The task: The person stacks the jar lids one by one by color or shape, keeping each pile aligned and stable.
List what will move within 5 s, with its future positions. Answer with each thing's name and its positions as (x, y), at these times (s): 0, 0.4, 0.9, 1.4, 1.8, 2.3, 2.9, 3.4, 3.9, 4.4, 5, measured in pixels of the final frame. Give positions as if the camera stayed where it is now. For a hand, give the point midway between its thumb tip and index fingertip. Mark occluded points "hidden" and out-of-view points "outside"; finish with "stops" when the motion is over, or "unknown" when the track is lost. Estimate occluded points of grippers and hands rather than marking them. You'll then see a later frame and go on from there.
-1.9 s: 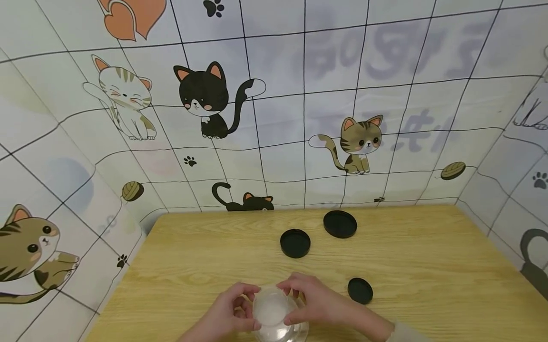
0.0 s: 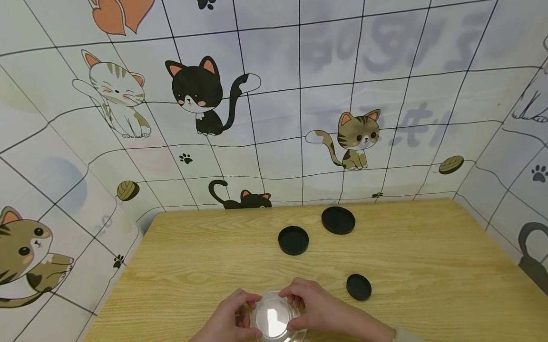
left hand: (266, 317) (265, 315) (269, 298) (286, 276) (292, 248) (293, 242) (308, 233) (323, 220) (330, 214) stops
right hand: (285, 314) (285, 311) (295, 293) (316, 273) (330, 254) (335, 250) (350, 240) (358, 228) (357, 219) (358, 219) (354, 223)

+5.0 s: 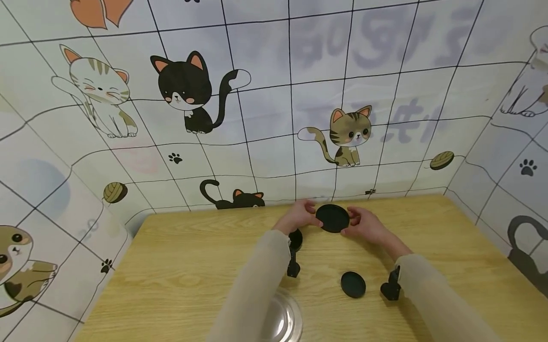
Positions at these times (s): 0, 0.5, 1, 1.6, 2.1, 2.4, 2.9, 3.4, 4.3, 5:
large black lid: (332, 218) (332, 219) (335, 214) (340, 218) (342, 237) (341, 249) (346, 279) (354, 305) (355, 323) (353, 315)
left hand: (323, 214) (325, 218) (328, 213) (330, 217) (329, 236) (328, 249) (333, 280) (339, 309) (345, 327) (342, 319)
right hand: (348, 221) (346, 221) (349, 218) (357, 223) (361, 239) (360, 250) (366, 280) (374, 305) (374, 323) (372, 316)

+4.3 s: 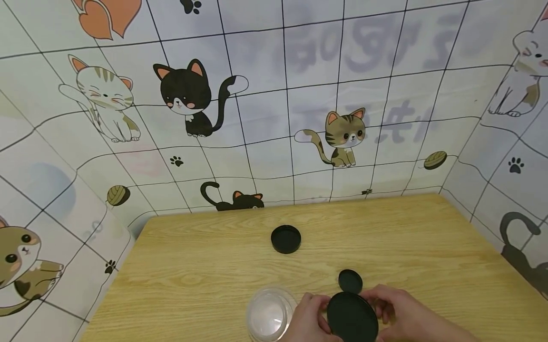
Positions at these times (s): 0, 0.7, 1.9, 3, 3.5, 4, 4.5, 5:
medium black lid: (286, 238) (286, 238) (286, 238) (283, 238) (285, 240) (285, 241) (289, 241) (305, 248)
left hand: (342, 322) (339, 315) (289, 238) (276, 237) (281, 241) (281, 243) (284, 243) (299, 250)
right hand: (369, 318) (368, 311) (326, 242) (300, 239) (301, 242) (301, 243) (305, 242) (323, 248)

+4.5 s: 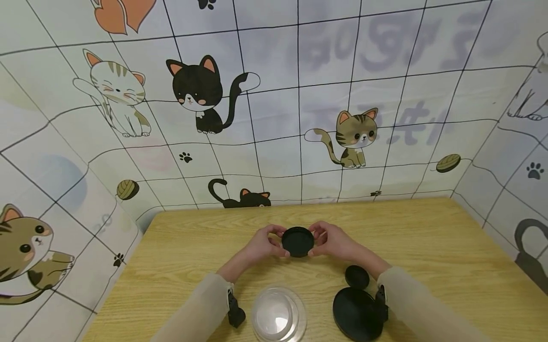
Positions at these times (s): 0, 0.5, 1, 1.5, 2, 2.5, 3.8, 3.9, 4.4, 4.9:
medium black lid: (298, 241) (314, 248) (337, 275) (351, 298) (355, 310) stops
left hand: (291, 243) (307, 251) (327, 276) (341, 298) (347, 310) (349, 314) (345, 306) (346, 299) (351, 264) (349, 266)
right hand: (312, 242) (331, 250) (354, 274) (369, 297) (375, 309) (376, 312) (370, 305) (372, 297) (375, 274) (372, 277)

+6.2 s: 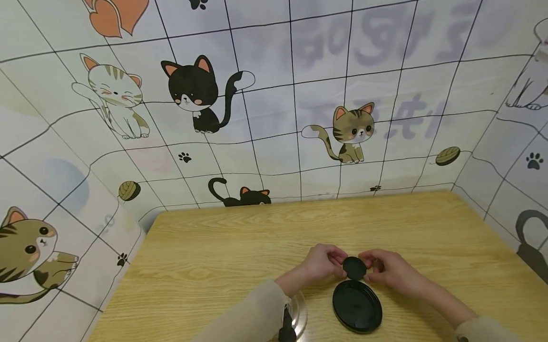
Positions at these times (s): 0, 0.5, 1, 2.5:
small black lid: (355, 268) (356, 265) (363, 272) (348, 305)
left hand: (350, 269) (352, 266) (358, 273) (346, 308)
right hand: (364, 268) (365, 266) (373, 273) (358, 308)

